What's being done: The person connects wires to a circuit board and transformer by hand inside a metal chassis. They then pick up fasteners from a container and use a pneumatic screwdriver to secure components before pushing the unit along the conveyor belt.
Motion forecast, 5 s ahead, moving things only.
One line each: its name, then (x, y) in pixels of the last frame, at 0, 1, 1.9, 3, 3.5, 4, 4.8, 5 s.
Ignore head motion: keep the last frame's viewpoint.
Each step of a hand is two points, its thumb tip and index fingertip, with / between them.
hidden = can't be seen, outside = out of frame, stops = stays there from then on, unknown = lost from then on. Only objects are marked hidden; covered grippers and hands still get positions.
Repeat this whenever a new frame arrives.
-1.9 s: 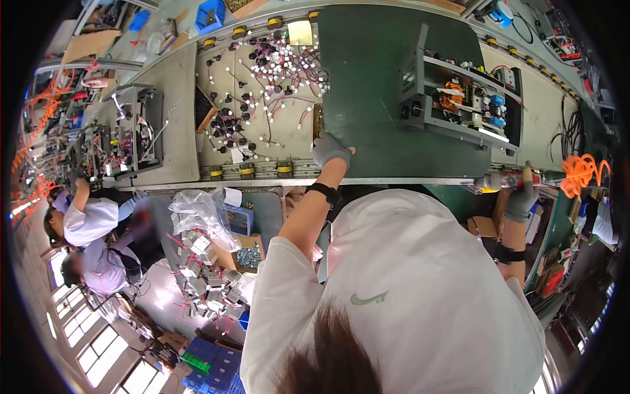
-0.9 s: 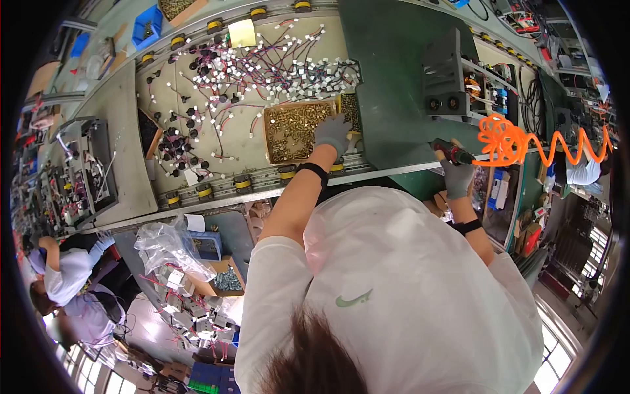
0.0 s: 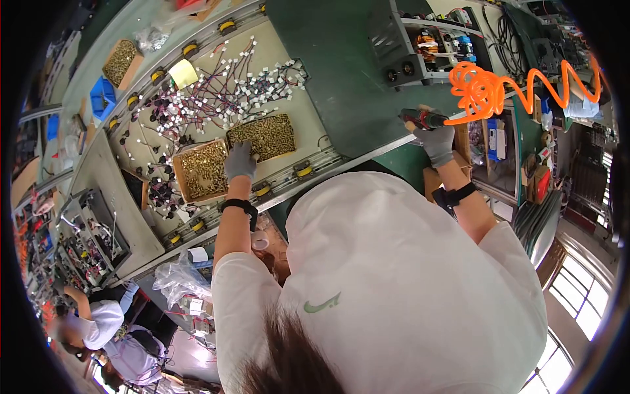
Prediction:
red pneumatic screwdriver: (423, 119) (498, 144) (527, 153) (514, 102) (500, 89) (494, 91) (505, 102) (503, 100)
metal chassis with circuit boards: (431, 47) (431, 47) (427, 46) (344, 63) stops
dark green conveyor pallet: (359, 64) (359, 64) (362, 52) (288, 84) stops
left hand: (256, 154)/(250, 147) (249, 145)/(242, 140) (328, 123)/(317, 127) (361, 121)/(353, 106) (361, 112)/(373, 116) (376, 108)/(376, 111) (366, 91)/(379, 107) (370, 90)/(380, 98)
right hand: (408, 125)/(418, 110) (510, 149)/(514, 132) (525, 153)/(524, 134) (513, 100)/(509, 78) (519, 79)/(511, 54) (507, 83)/(501, 59) (519, 98)/(514, 76) (518, 96)/(512, 72)

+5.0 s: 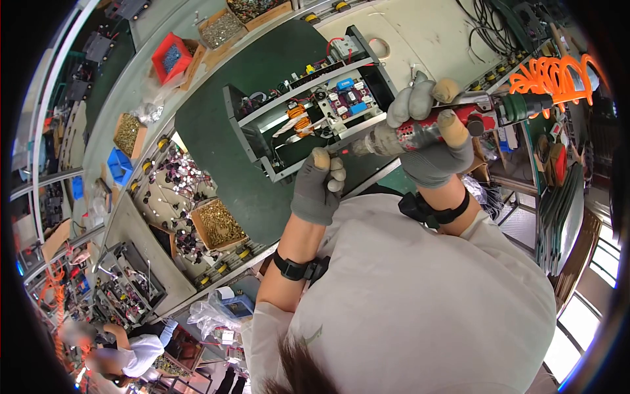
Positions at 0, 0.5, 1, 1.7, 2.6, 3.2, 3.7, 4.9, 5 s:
red pneumatic screwdriver: (428, 130) (443, 108) (445, 92) (391, 58) (349, 57) (329, 54) (368, 78) (384, 145) (379, 148)
left hand: (312, 148)/(329, 150) (301, 118)/(299, 107) (311, 108)/(314, 99) (310, 116)/(309, 104) (311, 110)/(307, 107) (309, 107)/(305, 105) (261, 138)/(257, 132) (240, 229)/(237, 224) (240, 228)/(237, 226)
right hand: (448, 116)/(435, 89) (464, 95)/(458, 75) (460, 77)/(454, 62) (376, 49)/(370, 40) (327, 61)/(327, 48) (302, 65)/(307, 55) (347, 86)/(342, 72) (369, 156)/(366, 136) (364, 154)/(360, 133)

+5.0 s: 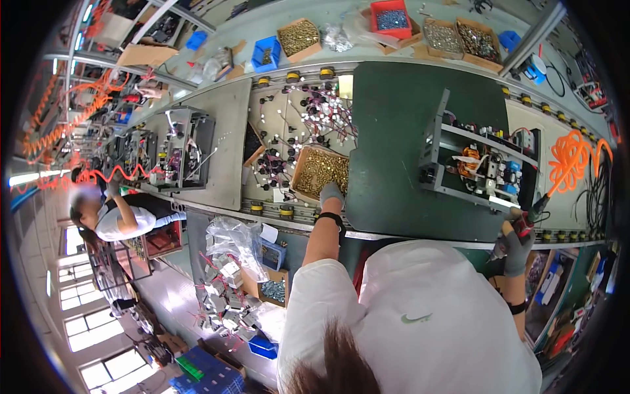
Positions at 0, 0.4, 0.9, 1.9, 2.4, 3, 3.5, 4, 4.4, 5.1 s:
red pneumatic screwdriver: (518, 229) (526, 229) (548, 230) (568, 223) (568, 225) (568, 225) (574, 231) (567, 227) (562, 220) (551, 196)
left hand: (336, 195)/(334, 191) (316, 180)/(315, 175) (356, 167)/(361, 157) (489, 202)/(494, 198) (488, 202)/(495, 198) (497, 189)/(505, 200) (488, 175)/(489, 165) (479, 179)/(479, 175) (478, 178)/(476, 175) (483, 184)/(475, 183)
right hand: (507, 225)/(514, 209) (515, 223)/(521, 208) (541, 223)/(549, 201) (580, 223)/(588, 202) (580, 226)/(583, 203) (581, 226)/(587, 205) (586, 229)/(590, 212) (576, 220)/(578, 207) (569, 212)/(571, 200) (547, 185)/(553, 177)

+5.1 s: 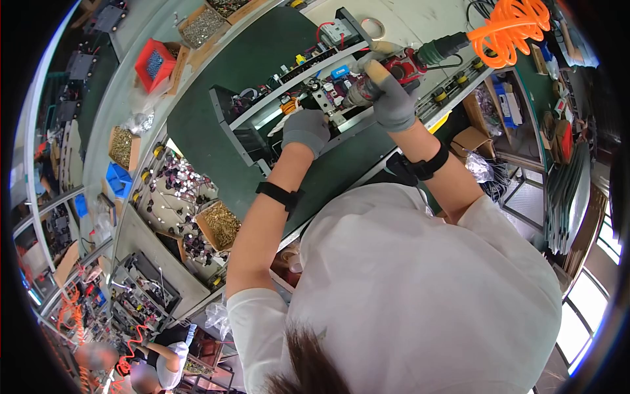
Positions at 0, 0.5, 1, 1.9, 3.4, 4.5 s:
red pneumatic screwdriver: (392, 73) (374, 91) (360, 94) (377, 94) (446, 99) (408, 57)
left hand: (323, 122)/(317, 126) (325, 118)/(320, 125) (326, 119)/(320, 123) (318, 124)/(317, 118) (329, 119)/(346, 122) (324, 92)/(318, 81)
right hand: (371, 68)/(375, 49) (343, 97)/(349, 75) (328, 108)/(333, 86) (345, 95)/(349, 72) (458, 81)/(446, 58) (384, 50)/(388, 35)

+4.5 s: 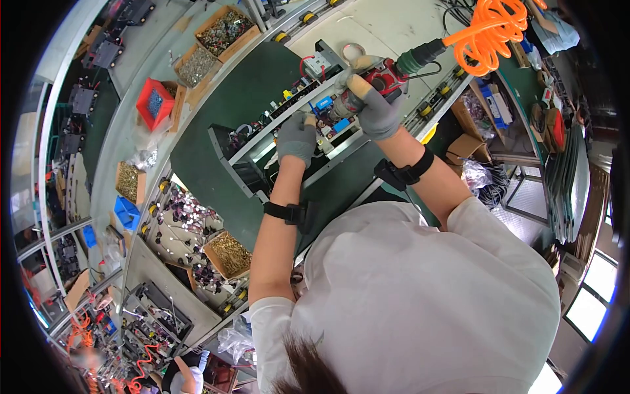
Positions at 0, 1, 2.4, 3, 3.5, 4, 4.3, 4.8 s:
red pneumatic screwdriver: (376, 85) (351, 100) (381, 101) (404, 115) (415, 117) (454, 94) (461, 89) (414, 72)
left hand: (311, 123)/(305, 113) (296, 121)/(309, 111) (314, 151)/(318, 137) (311, 147)/(325, 141) (324, 141)/(334, 143) (348, 86)/(343, 80) (339, 93)/(348, 88) (332, 94)/(341, 91)
right hand: (354, 82)/(356, 66) (323, 109)/(324, 91) (369, 94)/(366, 69) (418, 96)/(406, 70) (430, 101)/(420, 75) (464, 79)/(461, 62) (462, 75)/(461, 62) (403, 63)/(405, 51)

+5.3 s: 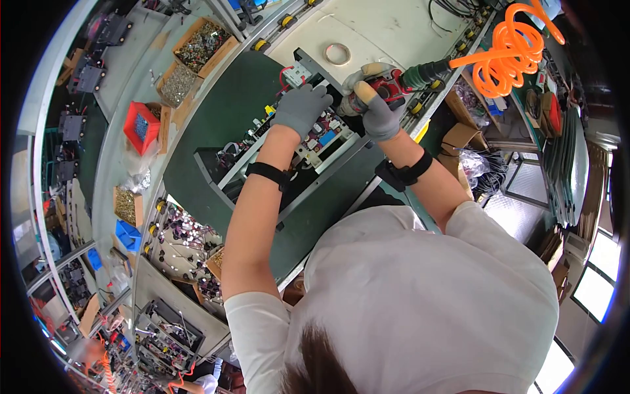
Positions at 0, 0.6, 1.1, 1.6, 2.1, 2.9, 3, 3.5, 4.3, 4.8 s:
red pneumatic screwdriver: (380, 91) (358, 95) (346, 92) (370, 56) (326, 58) (374, 166) (388, 166) (439, 167) (386, 187) (326, 207)
metal chassis with circuit boards: (285, 138) (285, 138) (285, 138) (285, 138) (294, 144) (248, 179) (250, 174) (329, 81) outside outside
dark green conveyor pallet: (264, 163) (264, 163) (264, 163) (264, 163) (264, 163) (260, 183) (262, 179) (311, 119) (405, 27) (405, 27)
left hand: (315, 107)/(324, 102) (323, 103)/(332, 75) (320, 101)/(332, 74) (221, 183)/(203, 180) (233, 189)/(231, 188) (247, 247)/(224, 244) (252, 246)/(228, 242) (318, 187)/(282, 160) (269, 290)/(256, 291) (243, 311)/(231, 312)
right hand: (358, 88)/(367, 71) (331, 104)/(335, 86) (319, 101)/(323, 85) (346, 51)/(348, 41) (318, 77)/(316, 62) (356, 182)/(354, 153) (369, 176)/(369, 148) (423, 172)/(428, 151) (371, 197)/(367, 177) (317, 218)/(312, 199)

